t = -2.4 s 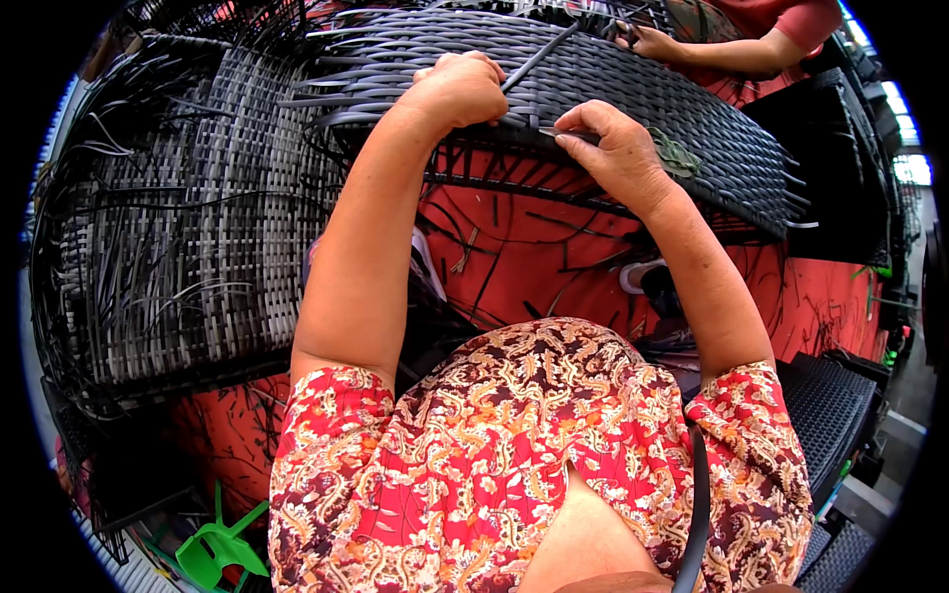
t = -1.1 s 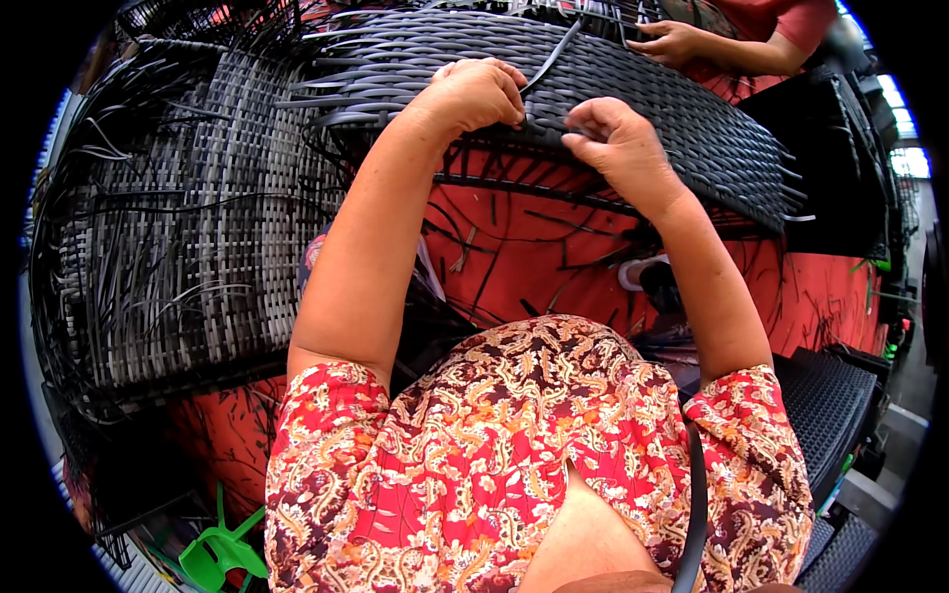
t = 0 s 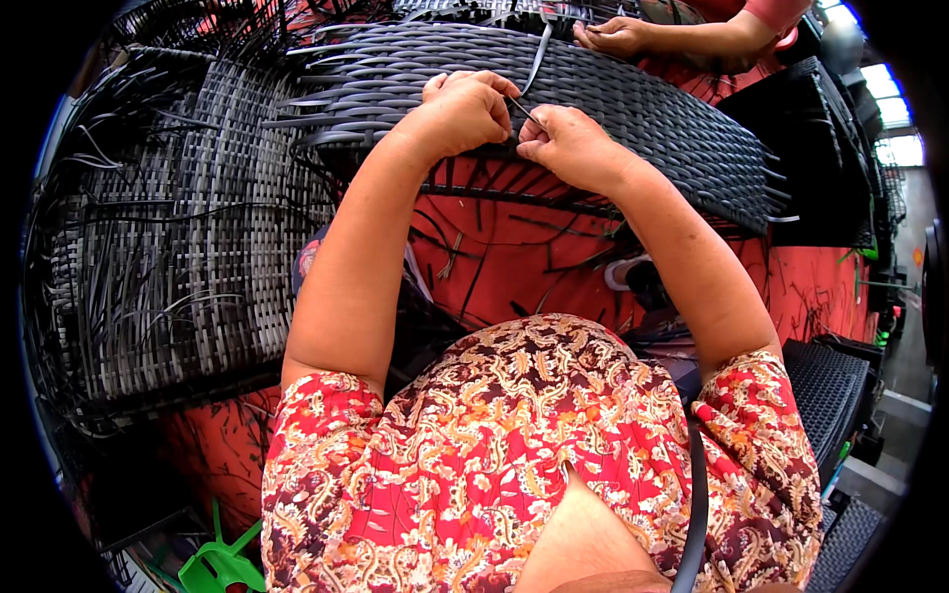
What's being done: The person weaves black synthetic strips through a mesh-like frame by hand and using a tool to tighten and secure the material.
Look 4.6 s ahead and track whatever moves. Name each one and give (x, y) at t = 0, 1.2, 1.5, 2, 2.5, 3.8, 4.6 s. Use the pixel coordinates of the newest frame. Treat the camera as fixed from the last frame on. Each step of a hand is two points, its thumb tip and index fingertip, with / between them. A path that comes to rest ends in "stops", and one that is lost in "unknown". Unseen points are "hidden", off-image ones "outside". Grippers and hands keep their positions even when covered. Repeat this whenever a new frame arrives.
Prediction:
pointed metal weaving tool with green-wrapped handle: (546, 130) (679, 182) (603, 292) (629, 215) (618, 158) (612, 149) (611, 148)
black synthetic weaving strip: (513, 136) (616, 152) (533, 47) (541, 46) (544, 47) (531, 131) (535, 129)
left hand: (496, 135)/(502, 129) (581, 138)/(585, 133) (515, 63)/(527, 60) (521, 57)/(531, 57) (527, 59)/(538, 59) (517, 115)/(512, 113) (520, 123)/(519, 126)
right hand: (522, 151)/(530, 143) (650, 155)/(646, 169) (607, 243)/(582, 278) (622, 210)/(614, 192) (607, 156)/(599, 141) (591, 150)/(594, 143) (591, 151)/(594, 142)

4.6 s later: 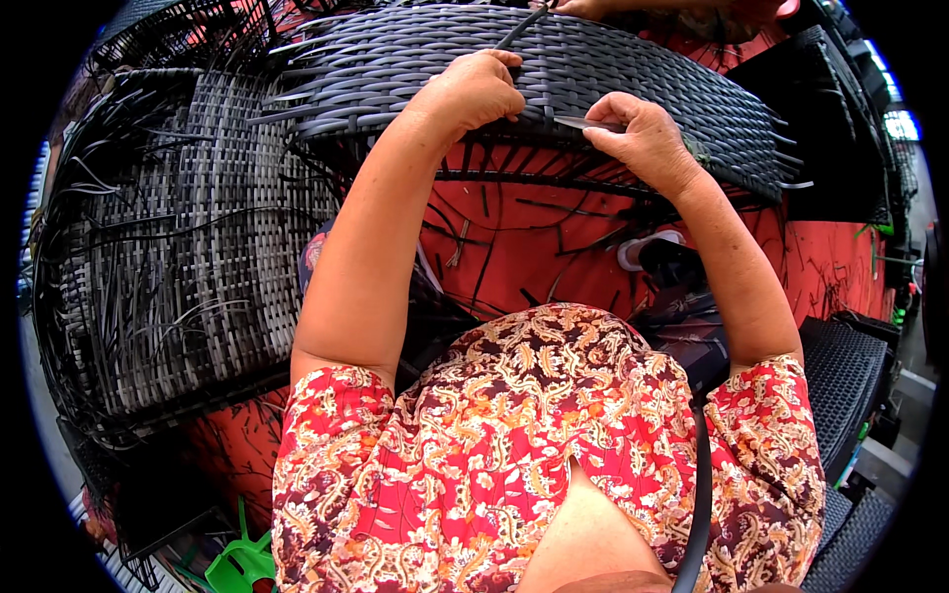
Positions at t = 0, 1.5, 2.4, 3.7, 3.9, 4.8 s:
pointed metal weaving tool with green-wrapped handle: (611, 129) (609, 131) (606, 130) (605, 134) (602, 134) (587, 126)
left hand: (512, 109)/(513, 112) (500, 109)/(520, 108) (498, 101)/(504, 98) (493, 104)/(490, 104) (497, 105)/(496, 105) (524, 108)/(525, 107)
right hand: (589, 133)/(592, 123) (587, 135)/(590, 124) (588, 134)/(591, 123) (583, 135)/(586, 125) (581, 135)/(585, 124) (561, 129)/(563, 109)

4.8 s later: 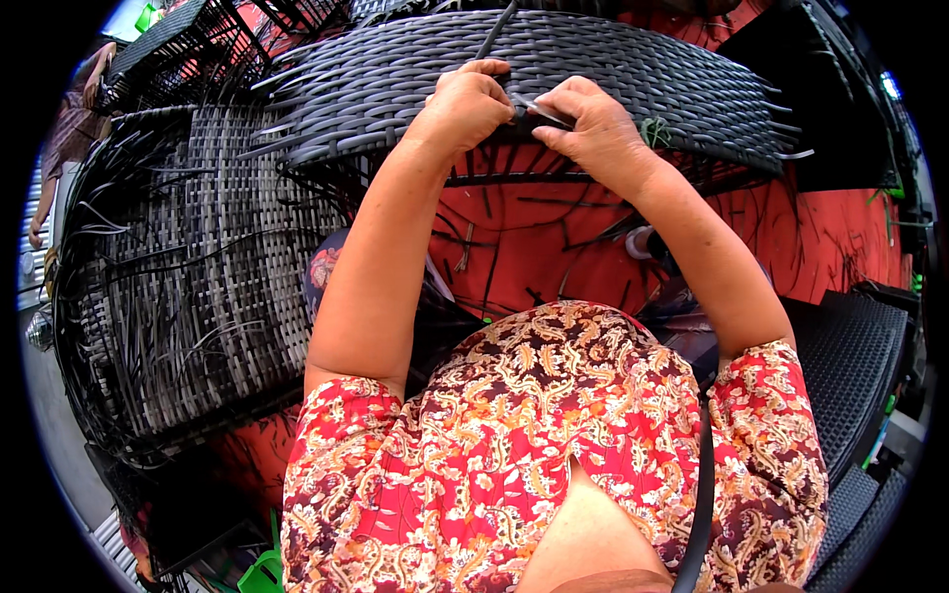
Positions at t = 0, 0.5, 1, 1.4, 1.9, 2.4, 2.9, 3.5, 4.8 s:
pointed metal weaving tool with green-wrapped handle: (566, 123) (539, 120) (642, 135) (636, 142) (639, 142) (634, 142) stops
black synthetic weaving strip: (520, 117) (519, 123) (576, 130) (556, 99) (543, 80) (559, 104) (555, 101) (547, 129) (552, 127)
left hand: (504, 113)/(505, 112) (514, 117)/(511, 109) (529, 91)/(540, 82) (541, 112)/(548, 108) (529, 90)/(537, 94) (542, 105)/(538, 109) (538, 105)/(534, 109) (526, 124)/(518, 124) (541, 124)/(536, 125)
right hand: (541, 130)/(541, 109) (536, 136)/(546, 123) (620, 156)/(631, 159) (626, 128)/(621, 148) (599, 131)/(616, 126) (594, 133)/(614, 135) stops

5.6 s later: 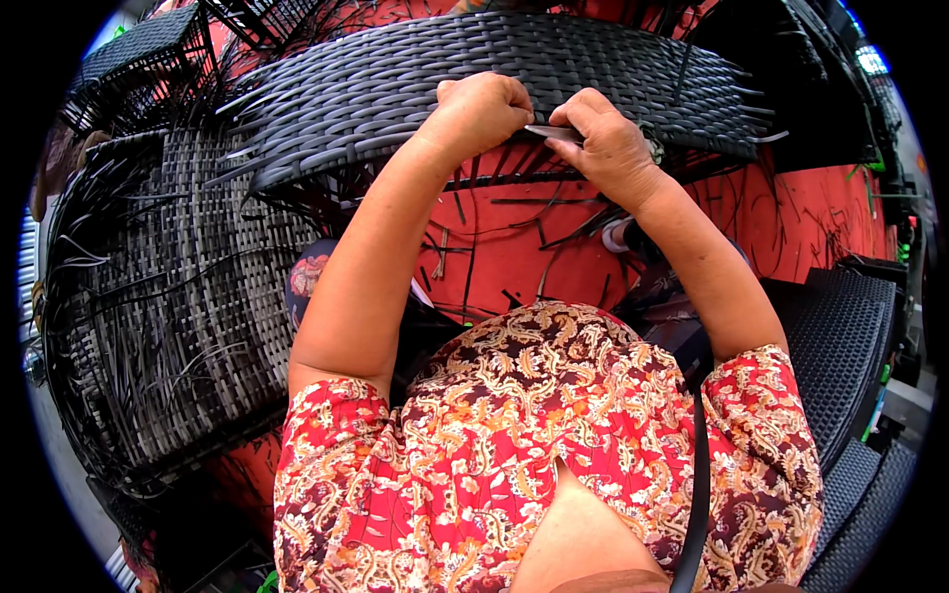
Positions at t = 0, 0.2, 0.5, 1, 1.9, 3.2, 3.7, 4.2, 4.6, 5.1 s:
pointed metal weaving tool with green-wrapped handle: (575, 138) (570, 137) (566, 140) (594, 136) (566, 126) (556, 117) (563, 104) (675, 99) (679, 103) (658, 98)
black synthetic weaving strip: (540, 119) (543, 118) (525, 94) (536, 116) (528, 114) (530, 127) (527, 129) (596, 118) (590, 118) (561, 103)
left hand: (528, 117)/(520, 114) (530, 110)/(520, 110) (496, 66)/(503, 75) (502, 124)/(507, 108) (504, 125)/(506, 111) (504, 131)/(507, 115) (477, 95)/(469, 70) (499, 97)/(487, 65) (486, 98)/(477, 68) (423, 101)/(419, 76)
right hand: (557, 143)/(561, 123) (559, 141)/(561, 124) (570, 134)/(568, 123) (580, 144)/(575, 119) (570, 129)/(562, 114) (555, 137)/(565, 123) (553, 128)/(571, 120) (654, 116)/(671, 119) (653, 108)/(660, 119) (620, 94)/(625, 110)

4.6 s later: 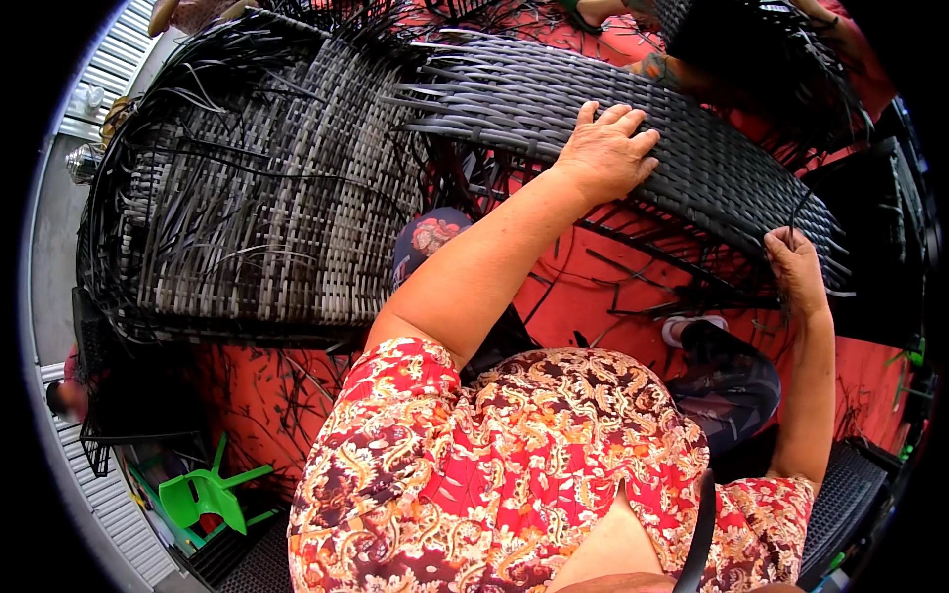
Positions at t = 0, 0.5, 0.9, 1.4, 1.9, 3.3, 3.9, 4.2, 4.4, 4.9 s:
pointed metal weaving tool with green-wrapped handle: (790, 239) (782, 229) (747, 199) (671, 164) (685, 188) (806, 337) (809, 342) (800, 342) (790, 322) (757, 268)
black synthetic weaving strip: (719, 219) (714, 199) (675, 175) (593, 147) (596, 161) (576, 206) (571, 206) (573, 204) (599, 213) (659, 234)
left hand: (655, 163)/(657, 134) (606, 137)/(610, 115) (562, 120)/(564, 91) (505, 103)/(511, 79) (516, 113)/(520, 87) (424, 144)/(434, 155) (424, 155)/(419, 172) (424, 141)/(424, 165) (420, 143)/(427, 164) (388, 155)/(397, 162)
right hand: (770, 234)/(771, 245) (758, 213)/(755, 227) (718, 184)/(718, 201) (645, 159)/(646, 179) (656, 177)/(659, 195) (814, 291)/(811, 302) (814, 296)/(812, 306) (803, 300)/(800, 306) (776, 295)/(773, 302) (732, 257)/(732, 271)

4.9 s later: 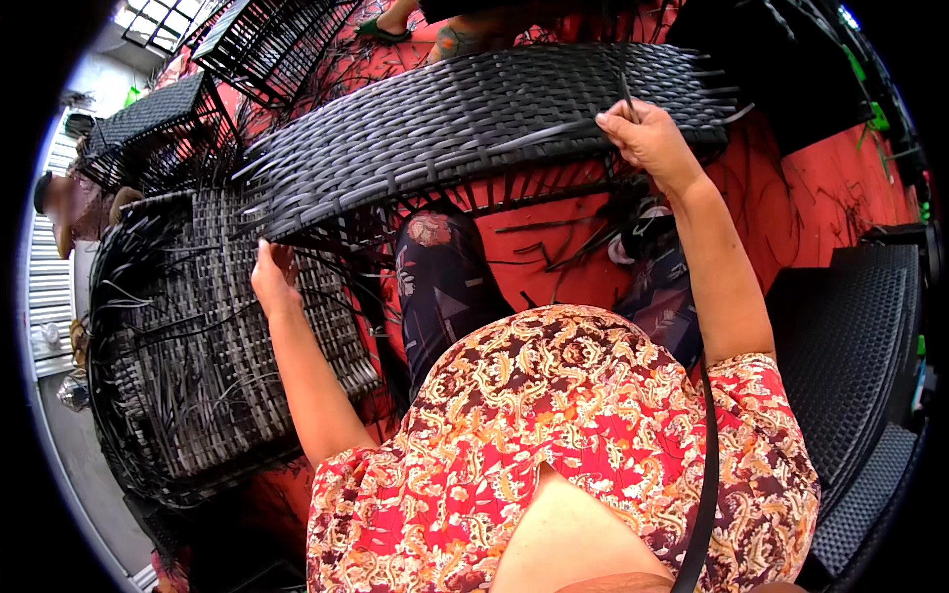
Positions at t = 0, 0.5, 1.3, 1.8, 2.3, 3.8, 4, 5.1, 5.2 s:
pointed metal weaving tool with green-wrapped handle: (633, 110) (543, 90) (597, 138) (599, 121) (592, 122) (574, 112) (573, 114) (563, 105) (564, 108)
black synthetic weaving strip: (512, 144) (497, 105) (414, 83) (418, 77) (439, 74) (486, 125) stops
left hand: (260, 242)/(272, 241) (496, 114)/(507, 105) (391, 80)/(416, 90) (400, 76)/(419, 86) (421, 78)/(440, 78) (467, 127)/(467, 127) (473, 123)/(472, 124) (478, 120)/(467, 118) (475, 119)/(464, 117)
right hand: (598, 116)/(608, 129) (505, 104)/(522, 120) (552, 134)/(566, 130) (536, 127)/(555, 119) (538, 129)/(557, 121) (519, 124)/(543, 116) (517, 124)/(542, 116) (512, 120)/(533, 108) (511, 120)/(531, 111)

